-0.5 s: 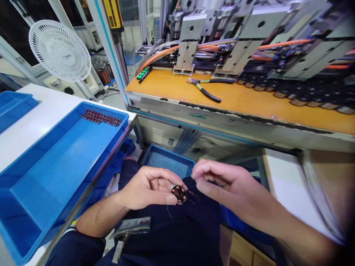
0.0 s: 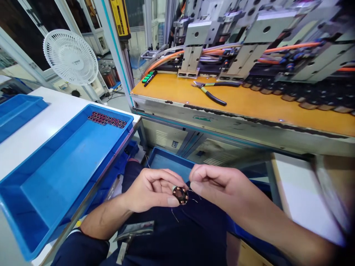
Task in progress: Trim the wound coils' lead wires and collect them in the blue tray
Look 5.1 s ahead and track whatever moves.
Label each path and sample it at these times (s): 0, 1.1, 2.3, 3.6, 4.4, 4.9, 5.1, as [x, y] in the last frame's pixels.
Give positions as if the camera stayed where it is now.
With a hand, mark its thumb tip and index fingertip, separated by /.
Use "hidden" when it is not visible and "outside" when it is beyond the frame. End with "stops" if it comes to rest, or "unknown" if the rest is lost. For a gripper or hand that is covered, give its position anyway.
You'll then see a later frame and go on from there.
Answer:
small round wound stator coil: [180, 195] [177, 198] [187, 195] [193, 187] [196, 196] [195, 188] [193, 181]
left hand: [179, 209]/[182, 186] [177, 215]/[183, 190] [186, 212]/[191, 187] [195, 205]/[191, 183] [190, 195]/[195, 193] [180, 176]/[196, 183] [190, 190]/[190, 180]
right hand: [188, 183]/[196, 194] [190, 212]/[197, 221] [205, 198]/[199, 204] [204, 186]/[200, 191] [209, 193]/[206, 202] [212, 190]/[207, 193] [212, 187]/[207, 190]

